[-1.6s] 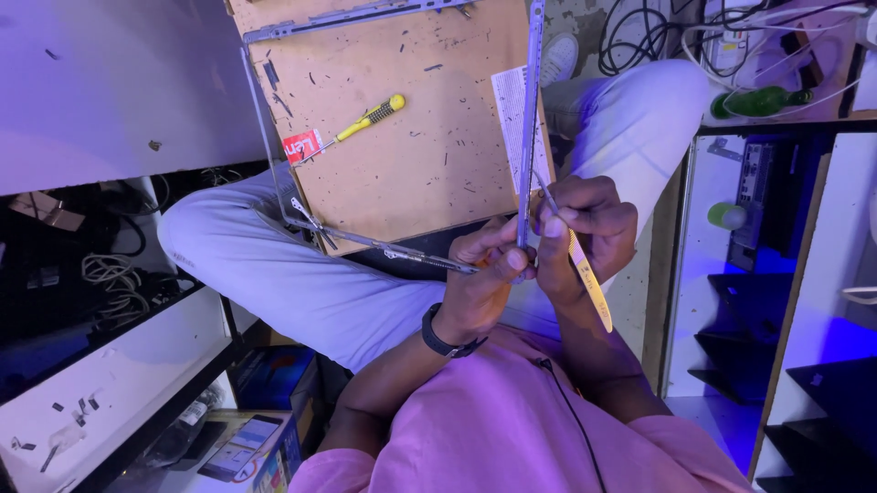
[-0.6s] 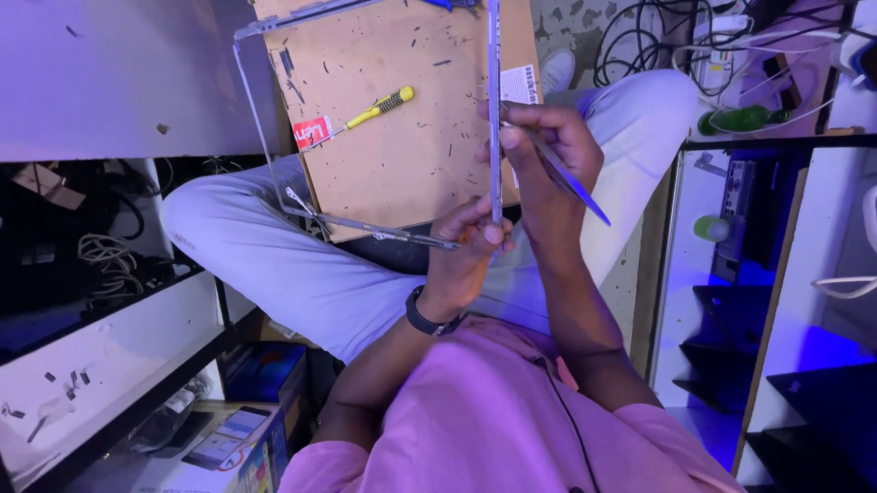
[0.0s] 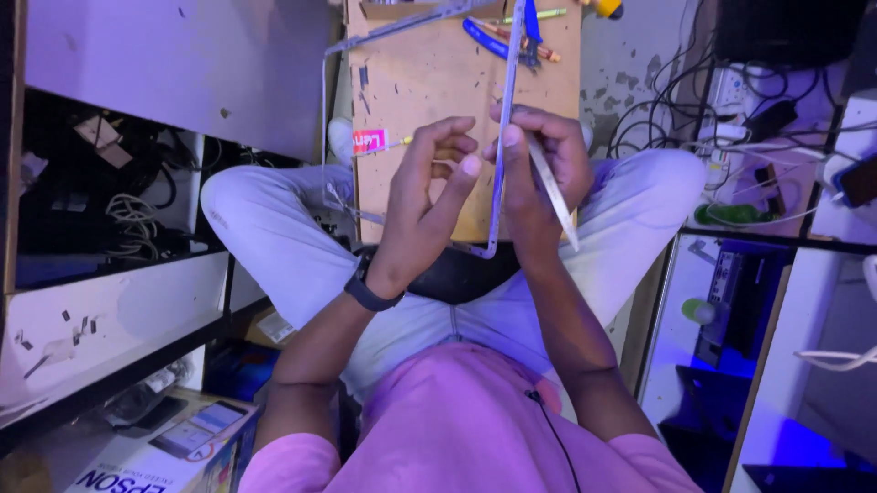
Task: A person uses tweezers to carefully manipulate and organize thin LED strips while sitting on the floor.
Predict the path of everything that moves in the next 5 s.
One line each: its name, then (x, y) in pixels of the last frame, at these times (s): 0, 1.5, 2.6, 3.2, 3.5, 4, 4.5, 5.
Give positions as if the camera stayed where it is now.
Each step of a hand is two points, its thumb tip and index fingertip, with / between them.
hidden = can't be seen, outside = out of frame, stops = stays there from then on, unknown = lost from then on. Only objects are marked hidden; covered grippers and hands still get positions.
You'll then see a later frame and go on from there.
thin rectangular metal screen frame: (504, 126) (489, 86) (487, 85) (485, 85) (483, 82) (483, 83) (492, 93) (497, 98)
curved metal tweezers: (551, 189) (586, 55) (592, 59) (594, 71) (586, 70) (577, 82) (598, 38) (602, 11)
left hand: (478, 157)/(480, 119) (489, 101)/(491, 69) (489, 99)/(490, 75) (486, 100)/(489, 78) (485, 100)/(488, 77) (483, 101)/(484, 84) (489, 115)/(492, 97) (493, 120)/(495, 103)
right hand: (510, 139)/(521, 129) (547, 39)/(575, 16) (533, 58)/(562, 40) (536, 71)/(563, 52) (532, 70)/(559, 52) (521, 86)/(545, 68) (543, 52)/(560, 40) (537, 47)/(555, 40)

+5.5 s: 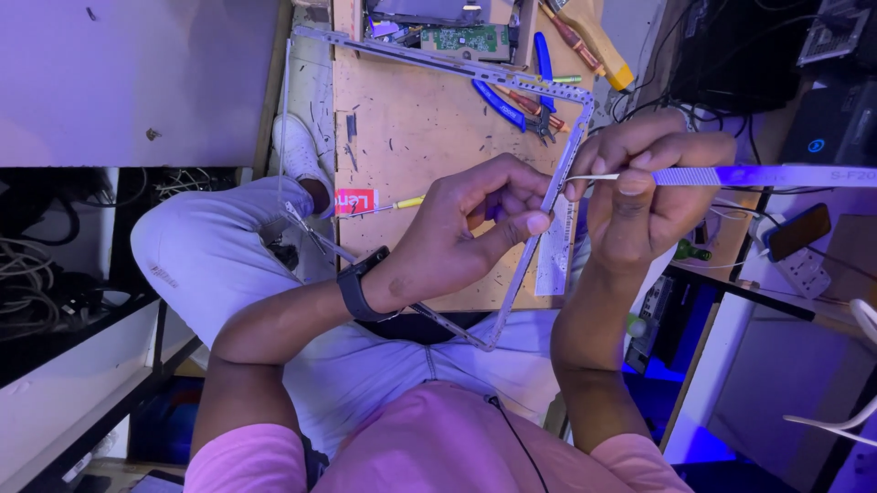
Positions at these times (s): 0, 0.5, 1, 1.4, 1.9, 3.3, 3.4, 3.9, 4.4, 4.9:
curved metal tweezers: (719, 177) (714, 186) (714, 170) (715, 202) (706, 216) (706, 217) (706, 217) (703, 233) (696, 242) (708, 225)
right hand: (637, 175)/(657, 158) (623, 184)/(648, 167) (635, 176)/(652, 161) (651, 202)/(671, 181) (627, 210)/(656, 182) (631, 213)/(653, 189) (632, 213)/(659, 186) (632, 229)/(661, 195) (621, 235)/(648, 206) (627, 215)/(651, 194)

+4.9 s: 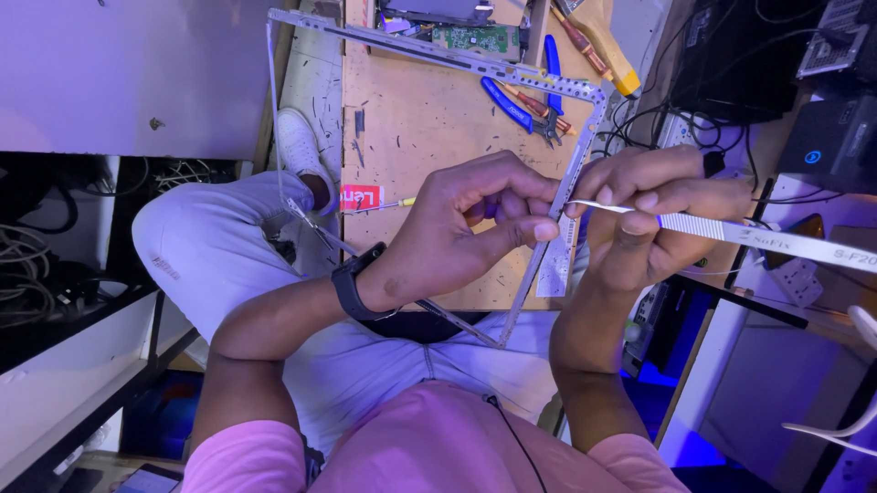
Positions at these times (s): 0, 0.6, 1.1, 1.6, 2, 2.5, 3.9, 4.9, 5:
thin rectangular metal screen frame: (562, 200) (552, 212) stops
curved metal tweezers: (722, 231) (733, 223) (727, 250) (718, 247) (713, 205) (709, 209) (711, 228) (692, 289) (692, 292)
left hand: (548, 229)/(555, 201) (550, 205)/(547, 210) stops
right hand: (641, 218)/(665, 199) (644, 227)/(664, 198) (631, 235)/(663, 210) (622, 218)/(653, 207) (614, 191)/(640, 183) (628, 190)/(657, 181) (617, 219)/(660, 197) (610, 258)/(640, 234) (609, 254)/(638, 233)

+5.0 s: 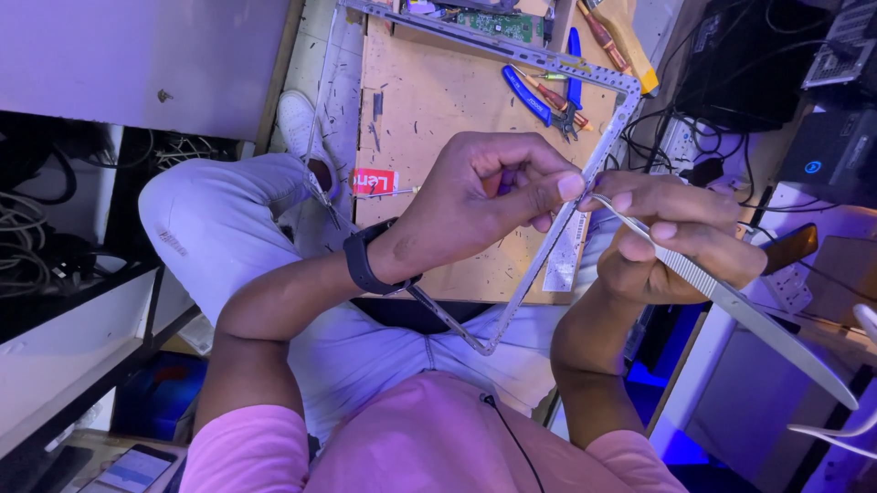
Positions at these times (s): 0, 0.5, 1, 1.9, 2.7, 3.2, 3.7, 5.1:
thin rectangular metal screen frame: (569, 208) (568, 207) (565, 210) (566, 206) (558, 202) (559, 203) (563, 211) (559, 223)
curved metal tweezers: (715, 290) (714, 285) (727, 199) (718, 269) (720, 208) (723, 202) (729, 199) (688, 257)
right hand: (631, 249)/(661, 229) (625, 244)/(658, 225) (638, 190)/(664, 173) (626, 241)/(665, 217) (633, 197)/(661, 178) (641, 203)/(655, 179) (658, 191)/(652, 182) (642, 235)/(651, 222)

